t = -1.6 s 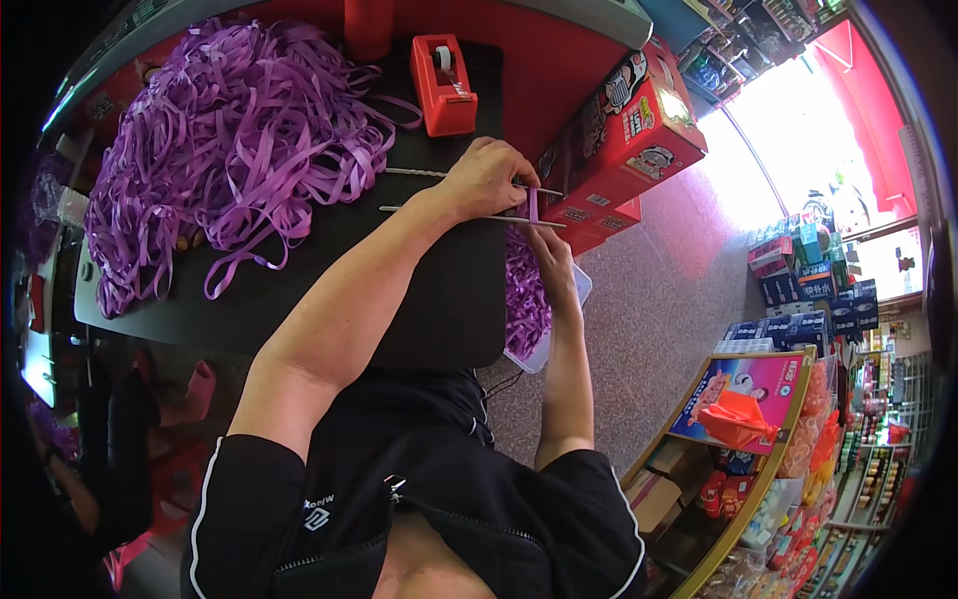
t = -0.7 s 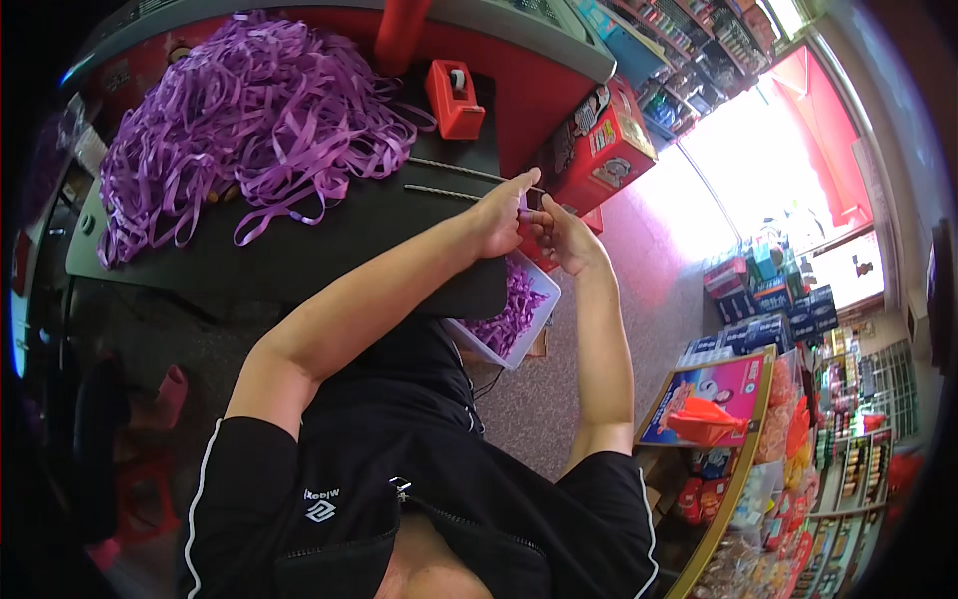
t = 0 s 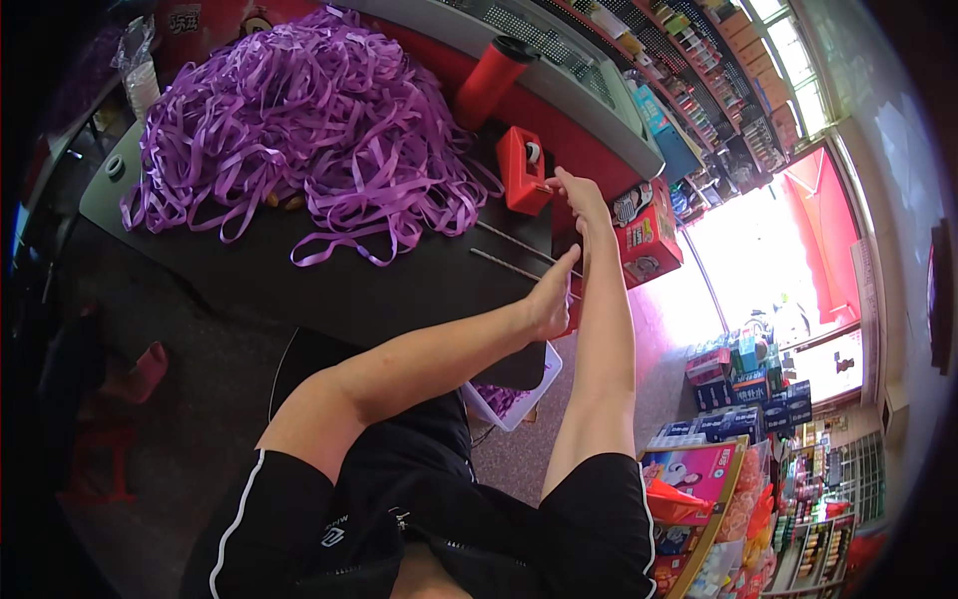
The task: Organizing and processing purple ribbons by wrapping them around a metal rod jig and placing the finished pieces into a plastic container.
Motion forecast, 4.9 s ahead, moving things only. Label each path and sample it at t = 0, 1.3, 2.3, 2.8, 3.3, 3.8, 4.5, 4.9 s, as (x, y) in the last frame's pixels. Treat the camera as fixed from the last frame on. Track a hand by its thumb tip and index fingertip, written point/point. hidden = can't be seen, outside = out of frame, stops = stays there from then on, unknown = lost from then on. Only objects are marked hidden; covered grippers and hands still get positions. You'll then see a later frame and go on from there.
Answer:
small piece of clear tape: hidden (541, 184) (535, 178) (566, 208) (585, 269) (587, 278) (588, 272) hidden
left hand: (573, 241)/(587, 255) (574, 247)/(596, 261) (564, 236)/(596, 255) (570, 237)/(586, 248) (578, 267)/(584, 264) (582, 274)/(585, 276) (583, 271)/(578, 276) (581, 270)/(576, 271)
right hand: (552, 167)/(545, 180) (543, 190)/(539, 199) (536, 188)/(532, 194) (575, 213)/(562, 222) (600, 275)/(591, 281) (596, 276)/(588, 282) (597, 278)/(587, 277) (573, 293)/(570, 284)

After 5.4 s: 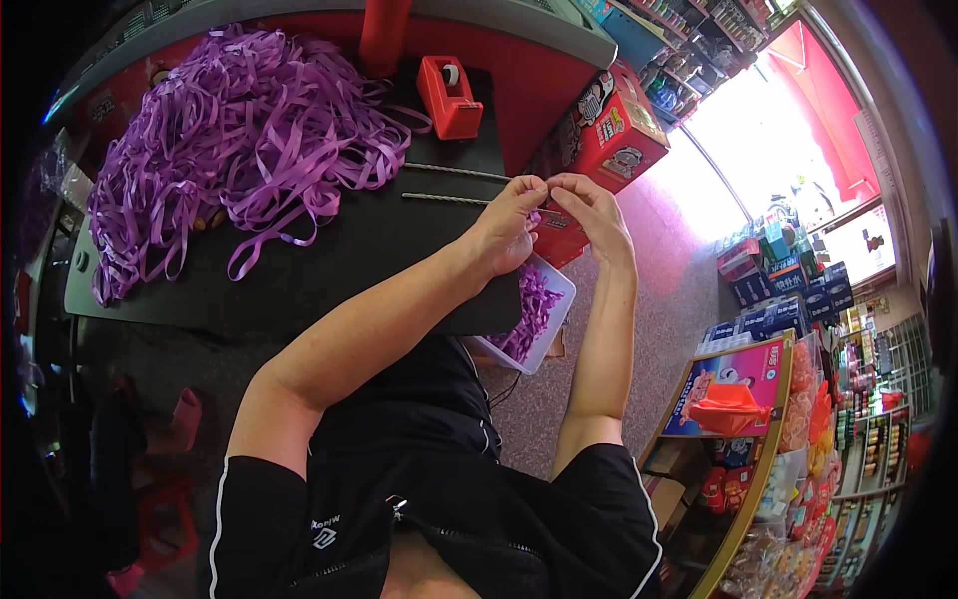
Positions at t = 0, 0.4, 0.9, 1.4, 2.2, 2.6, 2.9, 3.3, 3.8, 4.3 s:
purple ribbon: (534, 219) (531, 200) stops
left hand: (547, 185)/(538, 189) (521, 166)/(536, 176) (516, 161)/(533, 173) (520, 163)/(536, 173) (515, 161)/(534, 174) (507, 159)/(523, 179) (506, 161)/(522, 179) unknown
right hand: (561, 190)/(554, 187) (554, 190)/(548, 194) (528, 191)/(534, 200) (527, 200)/(539, 198) (552, 177)/(556, 190) (526, 212)/(511, 208) (523, 209)/(510, 198) (535, 204)/(521, 199) (560, 206)/(540, 208) (547, 200)/(541, 205)

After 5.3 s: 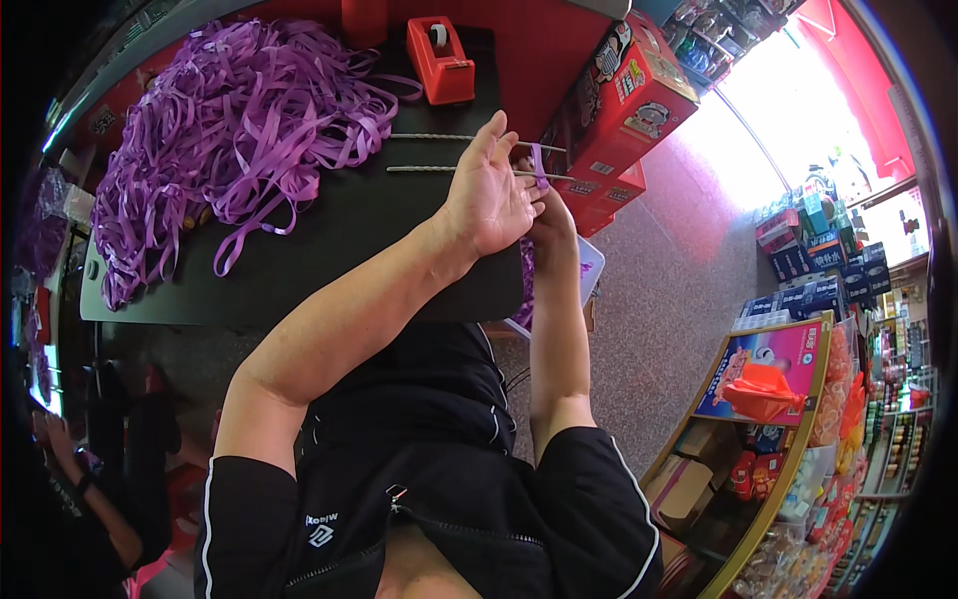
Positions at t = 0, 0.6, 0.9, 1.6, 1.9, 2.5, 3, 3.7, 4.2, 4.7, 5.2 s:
right hand: (527, 173)/(519, 170) (529, 167)/(556, 155) (546, 161)/(559, 160) (554, 152)/(562, 159) (554, 165)/(555, 172) (541, 158)/(539, 174) (533, 147)/(532, 160) (569, 160)/(561, 169) (546, 185)/(544, 193) (562, 146)/(562, 152) (559, 148)/(553, 151)

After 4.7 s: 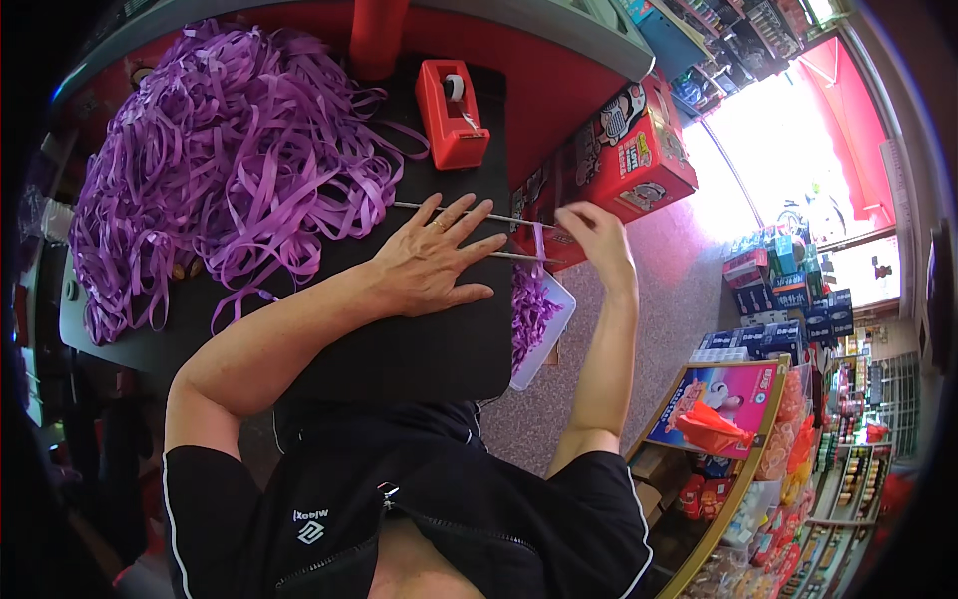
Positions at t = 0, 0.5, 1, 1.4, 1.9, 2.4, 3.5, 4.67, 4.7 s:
purple ribbon: (539, 243) (542, 246) (545, 244) (545, 244) (548, 244) (550, 243) (556, 247) (580, 266) (577, 272)
right hand: (559, 219)/(557, 221) (555, 219)/(548, 218) (545, 261)/(539, 266) (559, 226)/(551, 217) (566, 233)/(554, 233) (554, 262)/(548, 267) (558, 248)/(549, 256) (582, 242)/(576, 237) (582, 251)/(576, 246)

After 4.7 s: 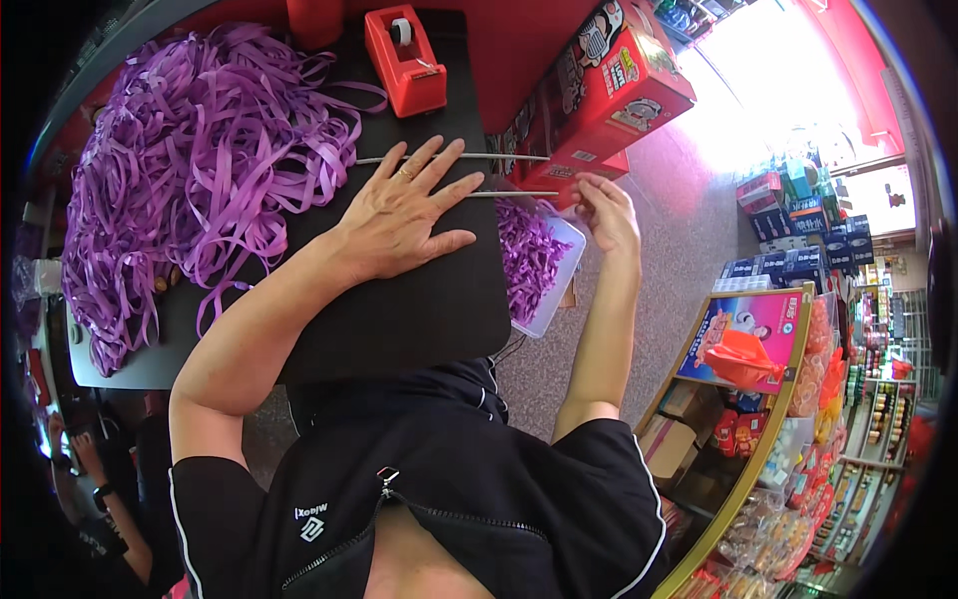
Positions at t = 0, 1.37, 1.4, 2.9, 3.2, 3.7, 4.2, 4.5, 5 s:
purple ribbon: hidden (252, 255) (255, 248) (589, 294) (608, 275) (585, 199) (507, 163) stops
left hand: (469, 236)/(478, 173) (213, 475)/(207, 475) (225, 457)/(217, 453) (595, 358)/(603, 307) (593, 300)/(596, 282) (599, 169)/(603, 168) (509, 132)/(519, 129) (515, 151)/(516, 142) (514, 154)/(513, 148)
right hand: (580, 182)/(573, 178) (286, 279)/(277, 262) (277, 281)/(270, 259) (618, 319)/(622, 305) (639, 302)/(646, 289) (613, 216)/(613, 206) (519, 178)/(524, 168) (514, 173)/(519, 166) (519, 169)/(511, 157)

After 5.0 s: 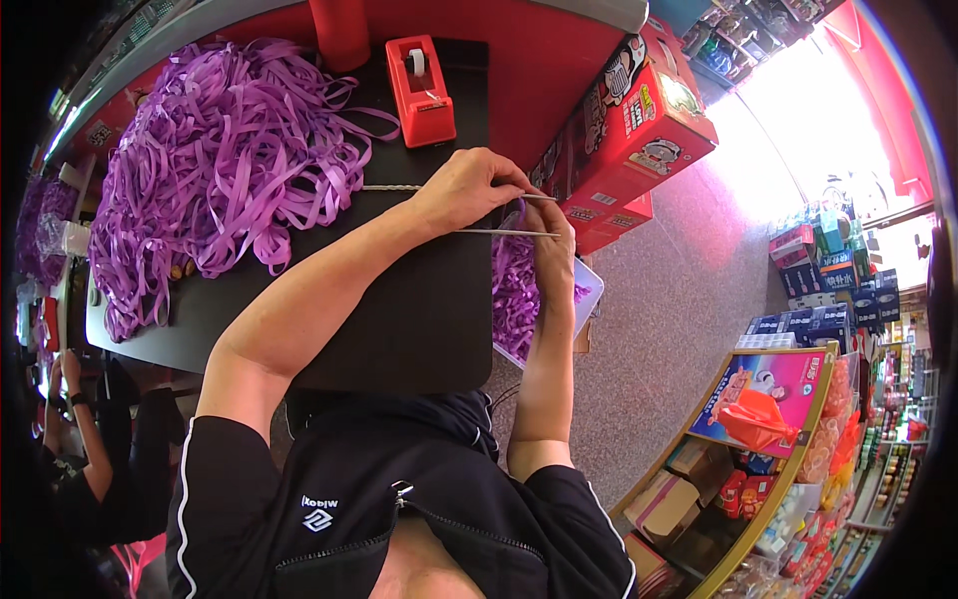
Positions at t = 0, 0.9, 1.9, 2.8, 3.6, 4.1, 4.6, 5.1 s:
purple ribbon: (522, 207) (515, 218) (499, 237) (497, 258) (512, 302) (551, 333) (569, 210) (540, 132)
left hand: (520, 193)/(522, 186) (517, 194)/(520, 186) (514, 192)/(515, 184) (513, 185)/(515, 179) (522, 184)/(525, 178) (522, 185)/(526, 179) (523, 189)/(528, 176) (507, 192)/(517, 150)
right hand: (529, 208)/(524, 195) (509, 235)/(508, 228) (487, 285)/(496, 288) (489, 334)/(493, 330) (505, 407)/(501, 401) (563, 477)/(569, 451) (703, 180)/(664, 150) (576, 12)/(542, 17)

